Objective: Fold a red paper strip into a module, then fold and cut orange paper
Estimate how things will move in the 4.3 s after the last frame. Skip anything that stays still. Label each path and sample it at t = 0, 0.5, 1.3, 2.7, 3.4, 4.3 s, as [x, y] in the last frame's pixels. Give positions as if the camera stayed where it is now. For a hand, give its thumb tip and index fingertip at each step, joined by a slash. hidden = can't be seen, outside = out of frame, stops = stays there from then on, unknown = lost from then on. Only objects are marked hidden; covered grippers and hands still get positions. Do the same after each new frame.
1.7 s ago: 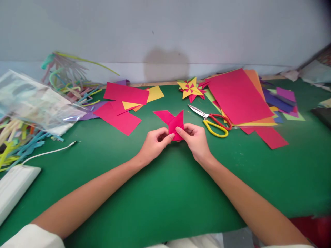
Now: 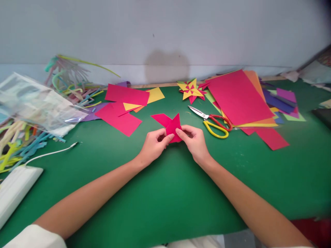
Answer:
folded red paper module: [171, 127] [166, 132] [173, 127] [175, 127] [178, 131] [174, 130]
left hand: [175, 134]/[166, 143] [176, 137]/[169, 124] [169, 128]/[163, 118] [172, 133]/[169, 125] [170, 132]/[173, 129] [172, 131]/[167, 136]
right hand: [176, 129]/[175, 132] [174, 133]/[171, 129] [172, 135]/[174, 137] [174, 134]/[174, 133] [171, 139]/[173, 129] [175, 131]/[175, 131]

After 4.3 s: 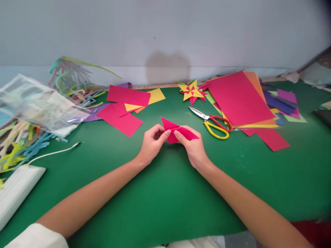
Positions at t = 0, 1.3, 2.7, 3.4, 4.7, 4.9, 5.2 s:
folded red paper module: [175, 131] [174, 130] [173, 133] [174, 136] stops
right hand: [175, 132]/[175, 131] [181, 127]/[183, 117] [176, 132]/[176, 129] [176, 133]/[175, 135] [175, 135]/[173, 136] [177, 134]/[177, 139] [176, 135]/[174, 138]

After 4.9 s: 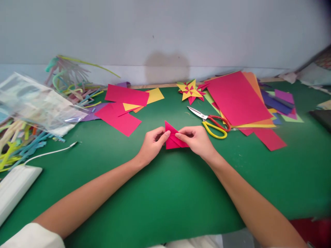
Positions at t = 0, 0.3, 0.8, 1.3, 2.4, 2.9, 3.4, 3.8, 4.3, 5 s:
folded red paper module: [174, 137] [173, 137] [173, 134] [172, 129] [174, 134] [172, 129] [170, 128] [171, 131] [171, 133] [165, 128]
left hand: [171, 133]/[170, 140] [172, 133]/[165, 143] [170, 131]/[170, 131] [168, 128]/[163, 114] [175, 141]/[173, 140] [167, 129]/[167, 128] [165, 124]/[165, 127] [170, 131]/[166, 131] [172, 133]/[166, 133] [165, 127]/[160, 128]
right hand: [175, 134]/[175, 139] [174, 135]/[173, 138] [178, 128]/[174, 132] [171, 135]/[169, 131] [173, 133]/[172, 132] [175, 133]/[177, 130] [173, 134]/[176, 129] [172, 134]/[172, 128] [173, 134]/[175, 131] [172, 133]/[172, 130]

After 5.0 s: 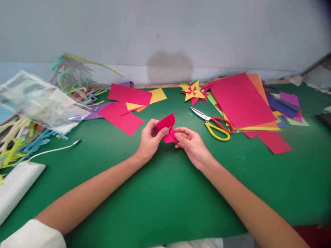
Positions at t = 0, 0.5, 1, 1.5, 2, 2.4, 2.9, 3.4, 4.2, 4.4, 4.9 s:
folded red paper module: [168, 129] [170, 133] [171, 132] [174, 130] [172, 132] [174, 133] [177, 133] [172, 133] [176, 128] [174, 128] [176, 125]
left hand: [168, 128]/[163, 129] [171, 130]/[166, 132] [170, 130]/[164, 132] [175, 134]/[173, 133] [173, 133]/[173, 130] [176, 135]/[174, 131] [177, 134]/[177, 132] [176, 134]/[173, 136] [166, 128]/[165, 116] [172, 130]/[168, 120] [174, 133]/[171, 123]
right hand: [175, 134]/[174, 131] [175, 135]/[177, 132] [173, 135]/[174, 132] [180, 130]/[184, 125] [175, 132]/[175, 135] [176, 132]/[177, 133] [179, 130]/[180, 133] [176, 132]/[176, 138] [182, 127]/[183, 123] [180, 129]/[181, 125] [179, 130]/[179, 130]

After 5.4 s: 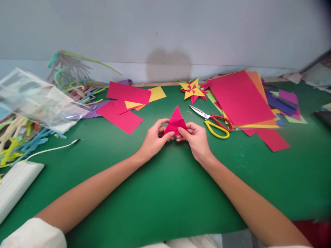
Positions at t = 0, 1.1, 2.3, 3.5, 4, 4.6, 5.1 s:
folded red paper module: [176, 123] [176, 126] [175, 124] [175, 133] [174, 130] [167, 124] [176, 131]
left hand: [175, 133]/[172, 122] [179, 138]/[175, 134] [175, 131]/[172, 133] [172, 130]/[170, 136] [167, 128]/[170, 122] [167, 125]/[166, 123] [165, 125]/[170, 129]
right hand: [178, 127]/[180, 130] [179, 127]/[179, 130] [175, 132]/[174, 133] [174, 133]/[173, 134] [176, 130]/[174, 132] [182, 124]/[177, 130] [176, 131]/[175, 129]

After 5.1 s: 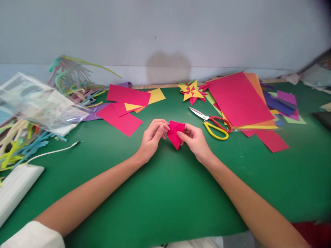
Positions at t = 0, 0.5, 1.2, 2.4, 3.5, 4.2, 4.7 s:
folded red paper module: [175, 133] [173, 136] [174, 137] [167, 139] [175, 140] [171, 141] [173, 143]
left hand: [164, 126]/[169, 131] [170, 129]/[170, 122] [166, 128]/[172, 130] [168, 128]/[168, 123] [172, 131]/[173, 128] [170, 135]/[172, 127] [171, 137]/[175, 128]
right hand: [176, 132]/[175, 130] [174, 135]/[174, 136] [174, 136]/[174, 136] [169, 139]/[169, 131] [175, 135]/[173, 136] stops

